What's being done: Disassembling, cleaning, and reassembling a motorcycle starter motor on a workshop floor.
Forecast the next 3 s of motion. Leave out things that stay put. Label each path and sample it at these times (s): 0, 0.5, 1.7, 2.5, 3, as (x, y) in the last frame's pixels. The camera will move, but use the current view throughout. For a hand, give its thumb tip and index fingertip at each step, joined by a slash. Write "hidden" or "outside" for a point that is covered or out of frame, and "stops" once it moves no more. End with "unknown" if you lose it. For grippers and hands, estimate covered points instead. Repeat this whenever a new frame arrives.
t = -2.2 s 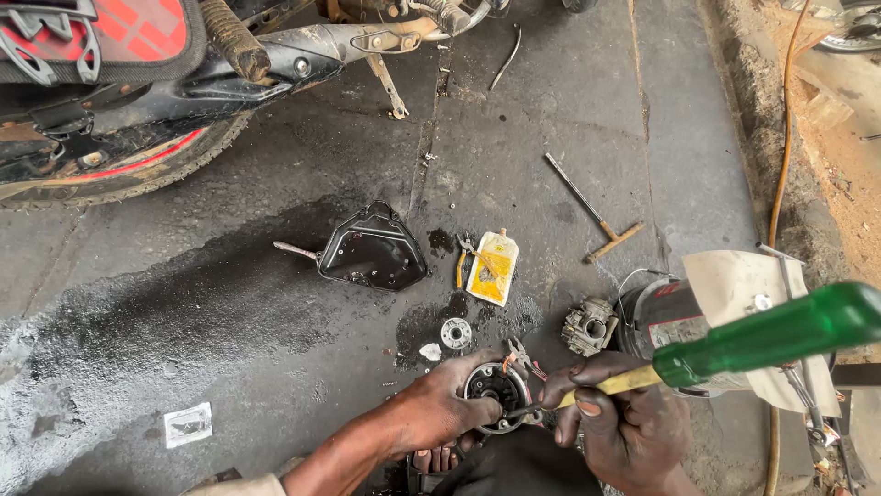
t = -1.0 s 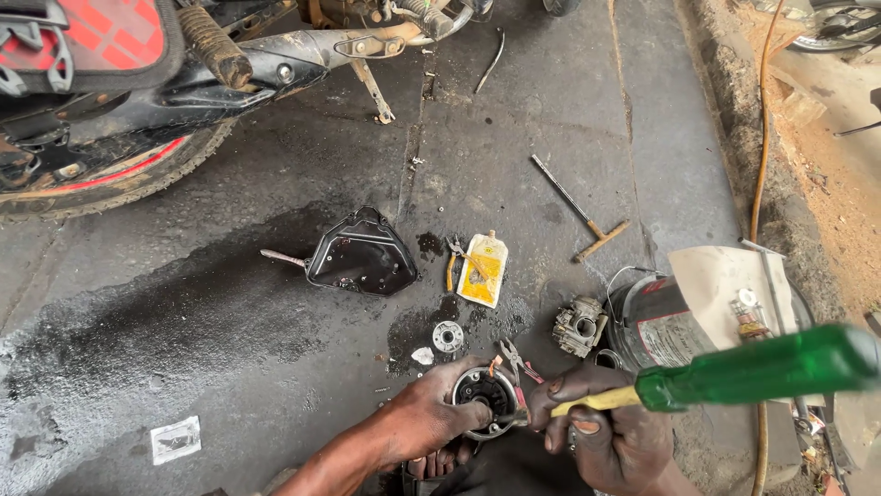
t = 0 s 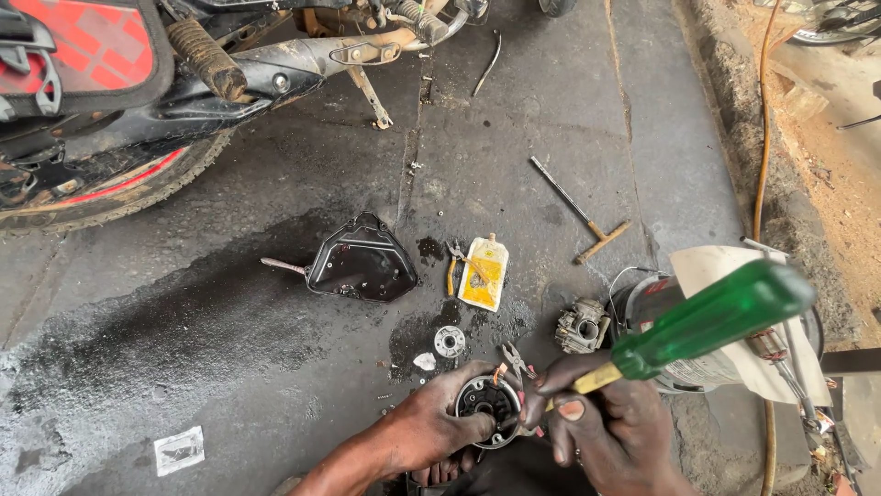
green-handled screwdriver with yellow shaft: (622, 365) (599, 384) (571, 320) (556, 252) (516, 264)
round metal starter motor end cap with brush holder: (487, 411) (488, 411) (457, 346) (409, 270) (401, 267)
left hand: (487, 424)/(484, 366) (485, 428)/(499, 370) (457, 364)/(475, 313) (412, 290)/(430, 241) (393, 285)/(408, 223)
right hand: (570, 396)/(554, 381) (523, 420)/(551, 377) (536, 349)/(539, 319) (512, 283)/(498, 243) (465, 282)/(479, 243)

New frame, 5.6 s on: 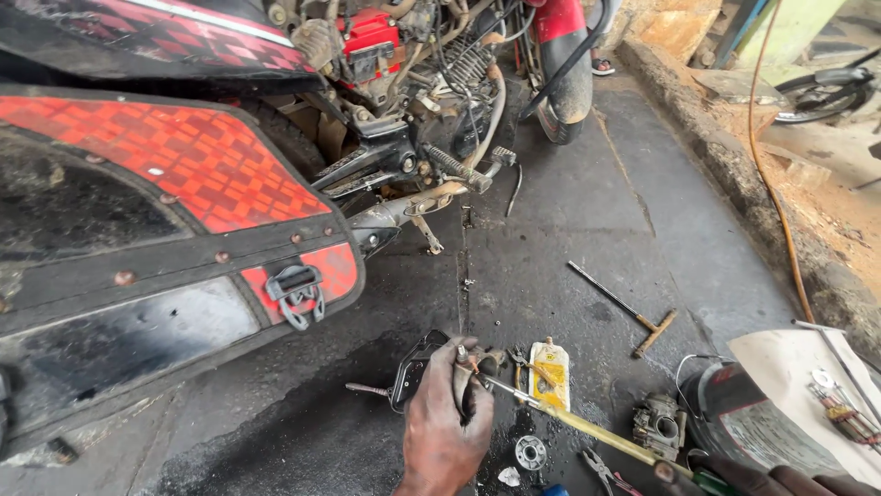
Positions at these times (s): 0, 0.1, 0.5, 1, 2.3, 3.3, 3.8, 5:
green-handled screwdriver with yellow shaft: hidden hidden (637, 436) (616, 435) (633, 431) (622, 435) (628, 435) (637, 444)

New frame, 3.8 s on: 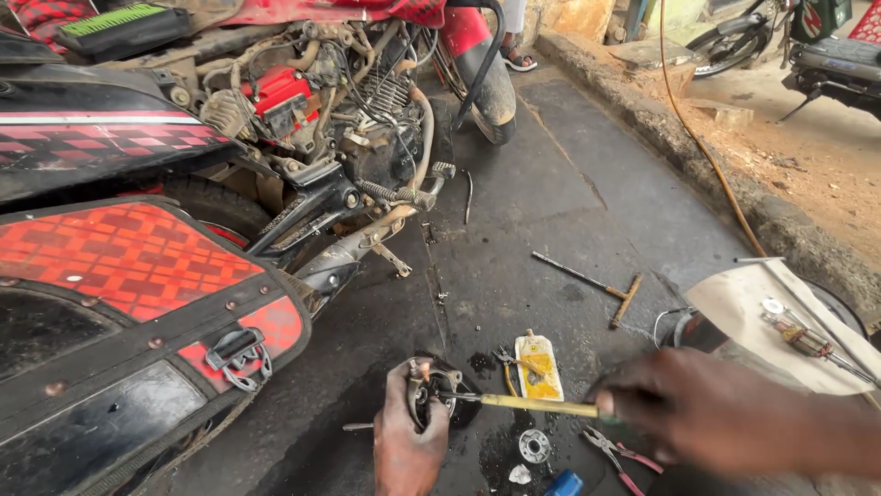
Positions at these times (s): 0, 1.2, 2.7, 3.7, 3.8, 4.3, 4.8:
green-handled screwdriver with yellow shaft: (571, 409) (591, 413) (598, 400) (588, 419) (589, 420) (636, 469) (641, 468)
round metal starter motor end cap with brush holder: (431, 390) (430, 398) (451, 410) (439, 417) (440, 417) (427, 407) (424, 424)
left hand: (432, 401)/(420, 362) (429, 403)/(418, 365) (446, 408)/(450, 381) (430, 413)/(427, 382) (429, 409)/(430, 382) (381, 399)/(417, 367) (432, 430)/(416, 396)
right hand: (615, 419)/(611, 400) (627, 434)/(615, 418) (674, 485)/(651, 431) (646, 423)/(634, 413) (642, 411)/(640, 409) (666, 464)/(666, 452) outside/(675, 495)

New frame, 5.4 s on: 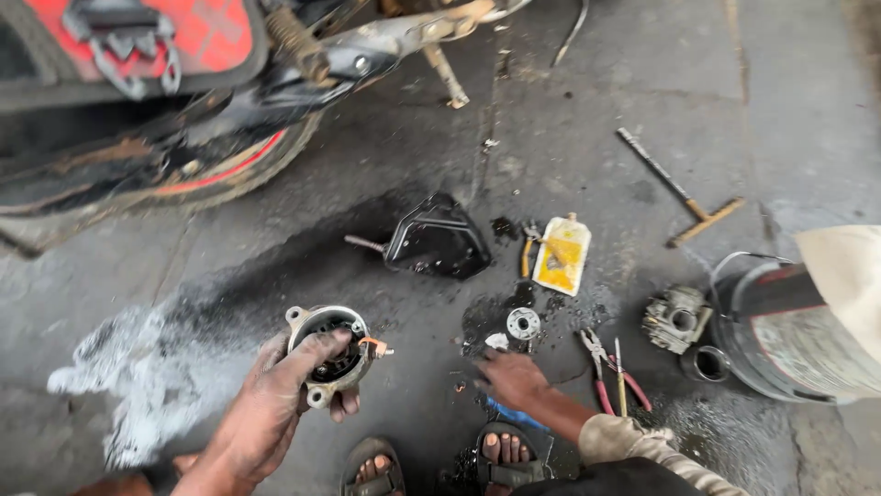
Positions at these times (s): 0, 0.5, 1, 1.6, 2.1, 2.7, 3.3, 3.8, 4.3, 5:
round metal starter motor end cap with brush holder: (329, 349) (333, 386) (388, 376) (382, 374) (390, 361) (399, 314) (466, 292) (469, 280) (460, 287) (457, 297)
small carbon brush with copper lead: hidden (501, 318) (420, 337) (406, 318) (392, 307) (393, 256) (466, 241) (466, 229) (451, 238) (448, 244)
left hand: (337, 331)/(353, 350) (335, 332)/(360, 359) (414, 351)/(411, 356) (387, 325)/(404, 335) (373, 316)/(398, 320) (381, 271)/(412, 275) (451, 249)/(472, 257) (448, 241)/(473, 242) (438, 249)/(462, 249) (434, 259)/(459, 257)
right hand: (480, 385)/(477, 364) (500, 325)/(503, 321) (430, 345)/(416, 324) (501, 374)/(504, 362) (471, 350)/(470, 337) (471, 282)/(471, 270) (504, 276)/(493, 257) (471, 274)/(473, 258) (449, 286)/(445, 264) (471, 297)/(454, 273)

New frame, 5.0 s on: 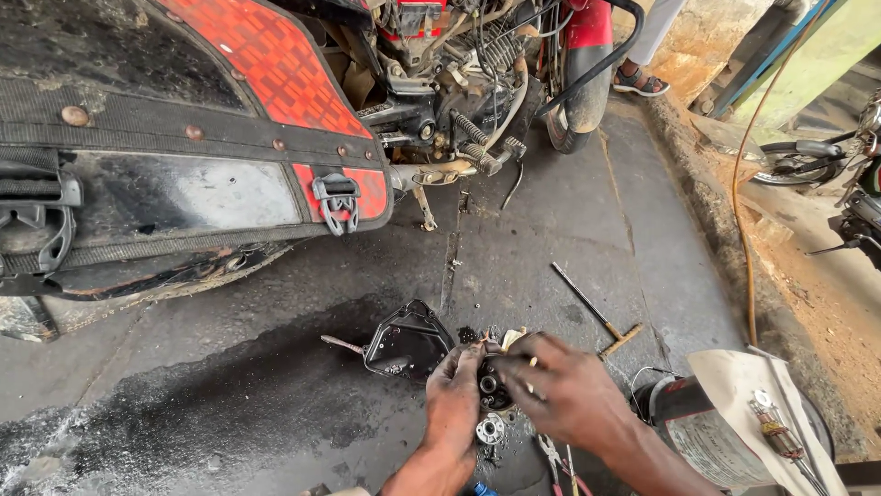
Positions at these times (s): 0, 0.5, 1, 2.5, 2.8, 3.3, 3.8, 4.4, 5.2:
round metal starter motor end cap with brush holder: (491, 384) (495, 384) (494, 381) (505, 402) (503, 385) (506, 385) (494, 395) (498, 393) (504, 397)
small carbon brush with copper lead: (485, 340) (489, 340) (491, 336) (510, 352) (519, 362) (515, 350) (505, 354) hidden hidden
left hand: (472, 352)/(493, 351) (477, 348)/(496, 351) (478, 345)/(496, 349) (498, 361)/(512, 368) (479, 342)/(509, 359) (512, 384)/(501, 347) (495, 356)/(500, 354) (459, 335)/(484, 351) (497, 355)/(506, 355)
right hand: (513, 383)/(500, 363) (532, 349)/(521, 343) (528, 360)/(518, 340) (520, 348)/(513, 339) (529, 363)/(527, 351) (522, 359)/(522, 355) (517, 374)/(516, 357) (513, 386)/(509, 364) (516, 384)/(516, 367)

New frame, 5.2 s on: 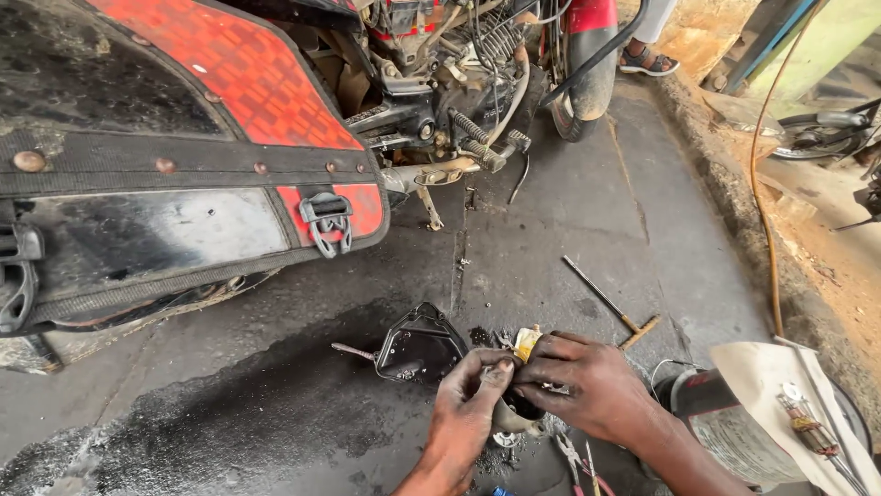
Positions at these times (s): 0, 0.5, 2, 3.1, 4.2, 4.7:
green-handled screwdriver with yellow shaft: (593, 475) (593, 475) outside (806, 343) (711, 309) (661, 290)
round metal starter motor end cap with brush holder: (512, 408) (515, 402) (501, 402) (529, 397) (533, 412) (538, 417)
small carbon brush with copper lead: hidden (511, 364) hidden hidden (527, 381) hidden
left hand: (503, 365)/(513, 363) (503, 367)/(515, 363) (485, 371)/(496, 367) (516, 366)/(528, 364) (515, 368)/(527, 370) (524, 375)/(531, 379)
right hand: (524, 395)/(523, 377) (527, 395)/(526, 373) outside (760, 318)/(724, 302) (683, 323)/(643, 330) (632, 306)/(596, 315)

